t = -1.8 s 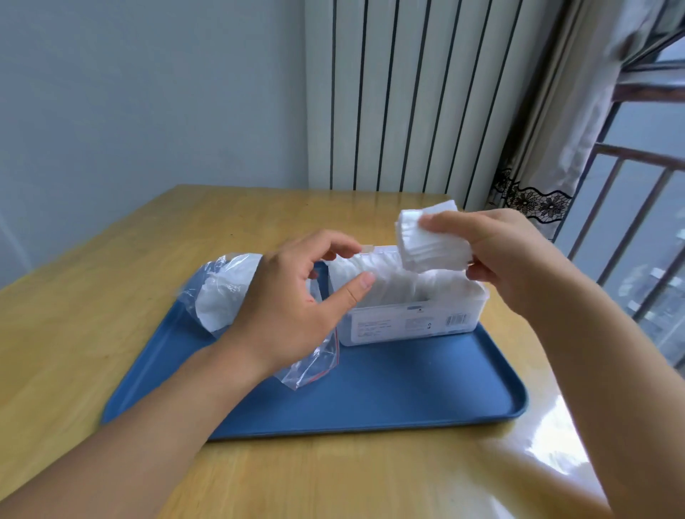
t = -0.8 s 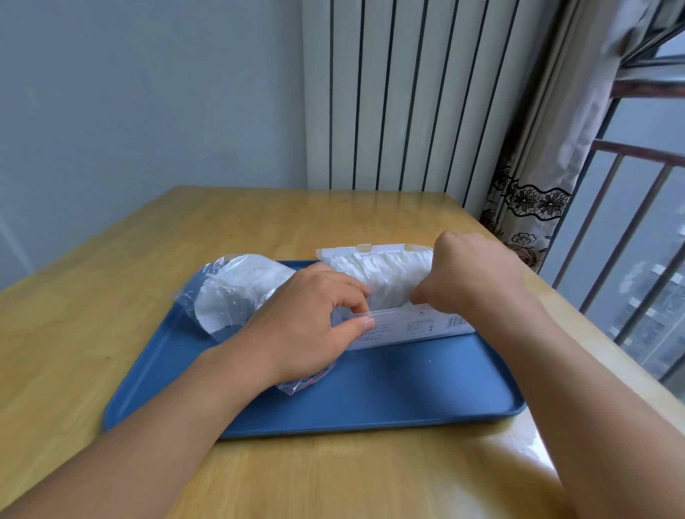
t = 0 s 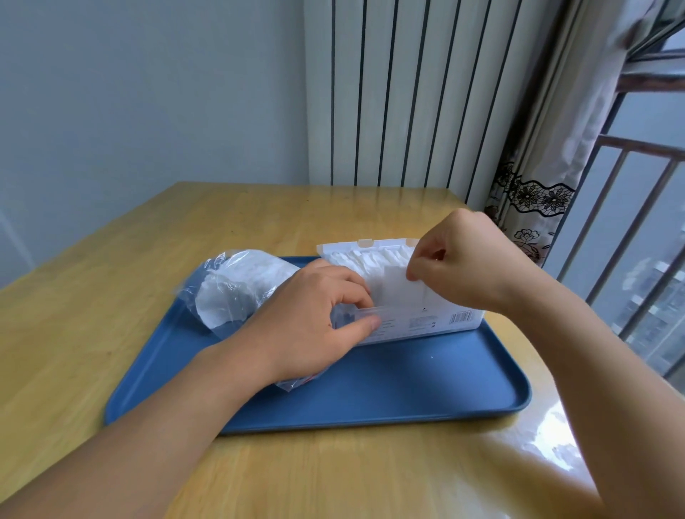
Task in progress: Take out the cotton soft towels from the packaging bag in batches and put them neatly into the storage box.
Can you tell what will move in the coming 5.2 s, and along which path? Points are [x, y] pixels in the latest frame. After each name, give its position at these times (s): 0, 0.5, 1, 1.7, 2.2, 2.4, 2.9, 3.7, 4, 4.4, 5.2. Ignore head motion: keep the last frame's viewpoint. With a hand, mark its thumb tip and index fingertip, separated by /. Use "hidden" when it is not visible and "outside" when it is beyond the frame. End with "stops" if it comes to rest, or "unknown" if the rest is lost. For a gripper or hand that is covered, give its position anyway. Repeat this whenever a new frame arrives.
clear plastic zip bag: [242, 300] [242, 300] [242, 300] [262, 298] [280, 302] [290, 305] [291, 310] [297, 290] [269, 294] [255, 346] [255, 346]
stack of white cotton towels: hidden hidden hidden hidden hidden hidden [293, 312] [300, 292] [341, 245] [353, 254] [337, 255]
left hand: [378, 320]/[374, 316] [391, 333]/[388, 316] [386, 312]/[384, 296] [243, 282]/[244, 275] [242, 269]/[244, 275] [256, 280]/[243, 277] [256, 279]/[261, 286] [243, 247]/[233, 252] [214, 247]/[205, 246] [380, 285]/[352, 182] [348, 279]/[345, 197]
right hand: [425, 261]/[427, 269] [403, 290]/[423, 293] [377, 264]/[413, 299] [277, 294]/[348, 339] [291, 308]/[292, 296] [279, 288]/[289, 302] [274, 313]/[275, 284] [287, 297]/[301, 274] [355, 253]/[361, 223] [348, 243]/[366, 210] [347, 245]/[332, 223]

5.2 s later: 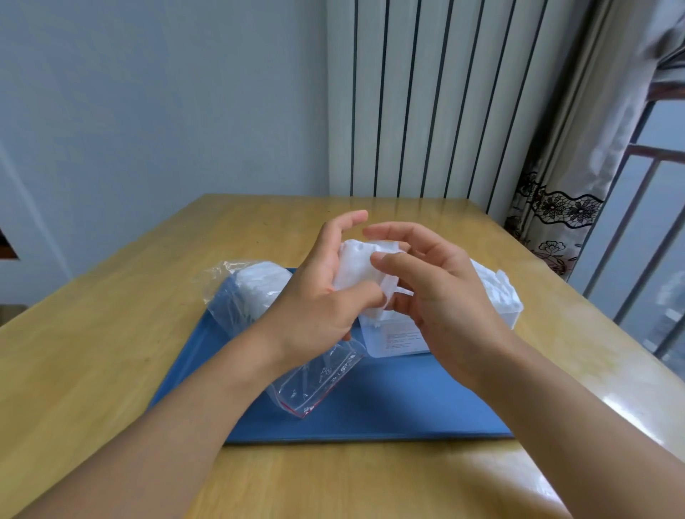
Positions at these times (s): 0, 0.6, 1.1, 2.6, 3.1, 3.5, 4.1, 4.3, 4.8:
left hand: [378, 293]/[375, 213] [377, 278]/[382, 261] [375, 290]/[388, 260] [355, 237]/[390, 257] [344, 250]/[377, 259] [344, 253]/[370, 247] [349, 261]/[388, 265] [348, 252]/[387, 263] [343, 239]/[382, 258]
right hand: [376, 260]/[362, 238] [376, 263]/[395, 235] [359, 277]/[369, 266] [374, 262]/[379, 266] [365, 270]/[380, 263] [365, 266]/[382, 263] [375, 271]/[384, 239] [375, 272]/[384, 251] [375, 277]/[391, 247]

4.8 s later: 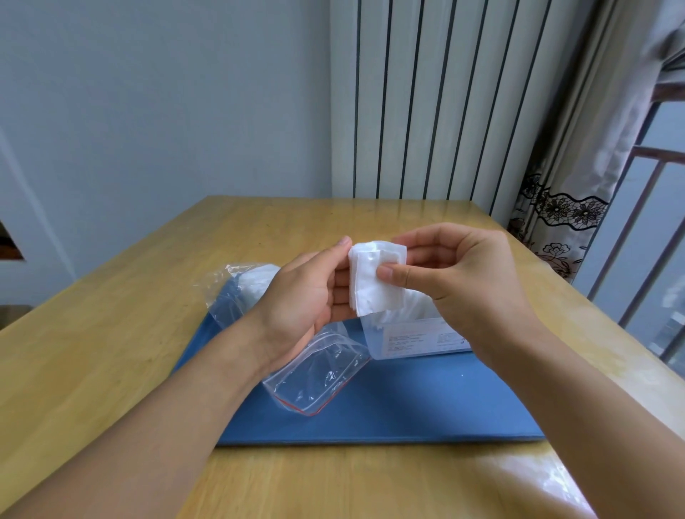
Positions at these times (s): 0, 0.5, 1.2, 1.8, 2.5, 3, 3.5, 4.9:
clear plastic zip bag: [295, 362] [295, 362] [295, 362] [295, 362] [295, 362] [295, 362] [289, 334] [253, 301]
stack of white cotton towels: [378, 278] [379, 280] [385, 292] [427, 276] [405, 302] hidden hidden hidden
left hand: [346, 241]/[385, 260] [384, 263]/[400, 266] [401, 293]/[373, 258] [398, 340]/[388, 342] [398, 316]/[394, 324] [313, 206]/[324, 223] [283, 269]/[253, 295] [351, 199]/[380, 221]
right hand: [377, 279]/[394, 249] [379, 277]/[392, 246] [378, 271]/[398, 285] [429, 245]/[454, 271] [417, 242]/[444, 268] [362, 292]/[389, 319] [349, 362]/[308, 303] [397, 288]/[372, 255]

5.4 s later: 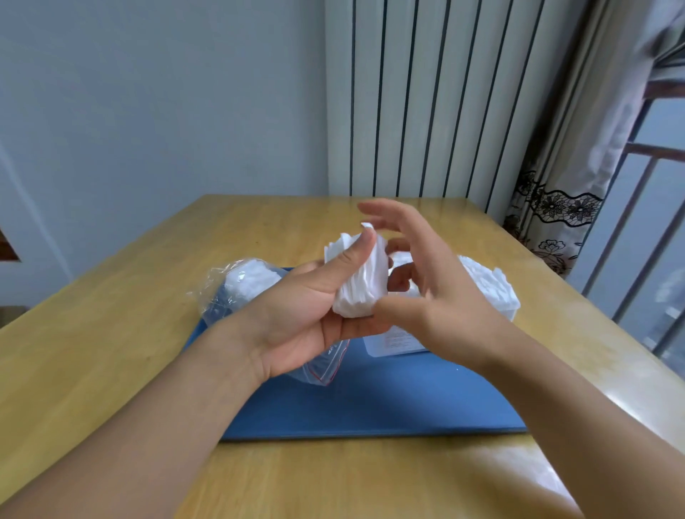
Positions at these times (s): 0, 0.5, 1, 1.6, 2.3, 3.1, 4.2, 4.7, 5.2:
clear plastic zip bag: [252, 300] [252, 300] [252, 300] [252, 300] [252, 300] [252, 300] [252, 300] [285, 328] [286, 338]
stack of white cotton towels: [358, 274] [349, 268] [356, 269] [364, 280] [369, 296] [403, 290] hidden hidden hidden
left hand: [373, 233]/[406, 254] [366, 230]/[396, 250] [370, 237]/[403, 250] [378, 245]/[412, 265] [379, 324]/[409, 293] [399, 327]/[385, 302] [294, 211]/[287, 210] [277, 262]/[274, 281] [285, 270]/[266, 301]
right hand: [376, 305]/[356, 216] [347, 306]/[353, 229] [384, 246]/[376, 239] [390, 259]/[380, 258] [379, 305]/[351, 275] [399, 290]/[440, 295] [351, 305]/[385, 335] [336, 348]/[298, 280] [307, 358]/[286, 329]

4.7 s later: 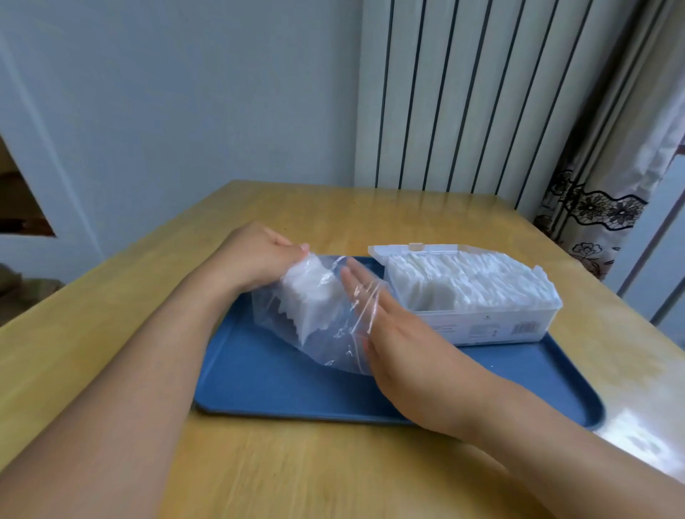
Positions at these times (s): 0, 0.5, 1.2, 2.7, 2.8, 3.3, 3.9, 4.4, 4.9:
clear plastic zip bag: [319, 312] [319, 323] [326, 325] [309, 291] stops
stack of white cotton towels: hidden [330, 325] [342, 328] [434, 281] [436, 284] [449, 258] [428, 301] [429, 297] hidden
left hand: [311, 248]/[306, 266] [318, 256]/[298, 285] [348, 292]/[335, 282] [421, 277]/[433, 249] [418, 275]/[434, 228] [398, 264]/[404, 270] [434, 324]/[421, 328] [445, 341]/[426, 330] [448, 345]/[423, 331]
right hand: [370, 336]/[336, 265] [341, 344]/[322, 313] [350, 349]/[337, 301] [431, 207]/[403, 271] [420, 215]/[398, 267] [438, 233]/[479, 258] [425, 305]/[474, 287] [422, 292]/[457, 293] [424, 268]/[445, 274]

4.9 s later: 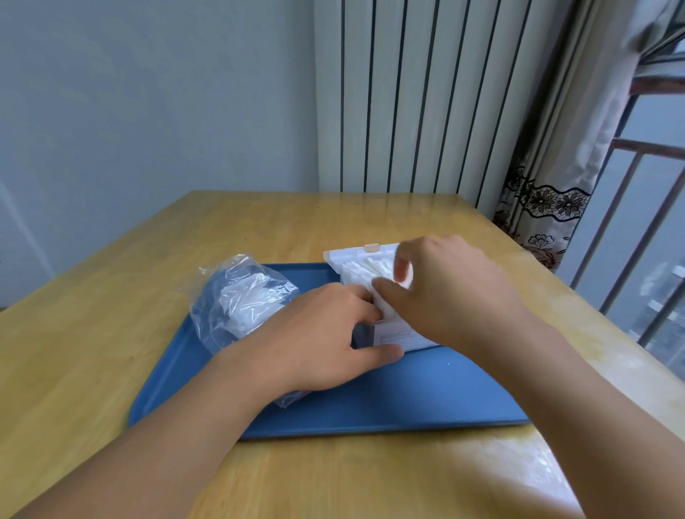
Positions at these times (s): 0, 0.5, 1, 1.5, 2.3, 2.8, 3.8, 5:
clear plastic zip bag: [246, 308] [246, 308] [246, 308] [265, 331] [268, 340] [268, 335] [267, 333] [273, 331]
stack of white cotton towels: [252, 302] [252, 302] [252, 302] [263, 323] [270, 348] [272, 350] [274, 336] [364, 260]
left hand: [403, 347]/[381, 334] [396, 339]/[378, 347] [303, 219]/[303, 225] [270, 262]/[242, 286] [296, 280]/[280, 317] [272, 264]/[259, 294] [309, 289]/[284, 307] [293, 204]/[284, 195]
right hand: [376, 272]/[399, 276] [354, 277]/[422, 321] [347, 271]/[356, 303] [316, 339]/[272, 322] [297, 354]/[278, 301] [284, 367]/[266, 315] [295, 339]/[277, 316] [359, 286]/[361, 263]

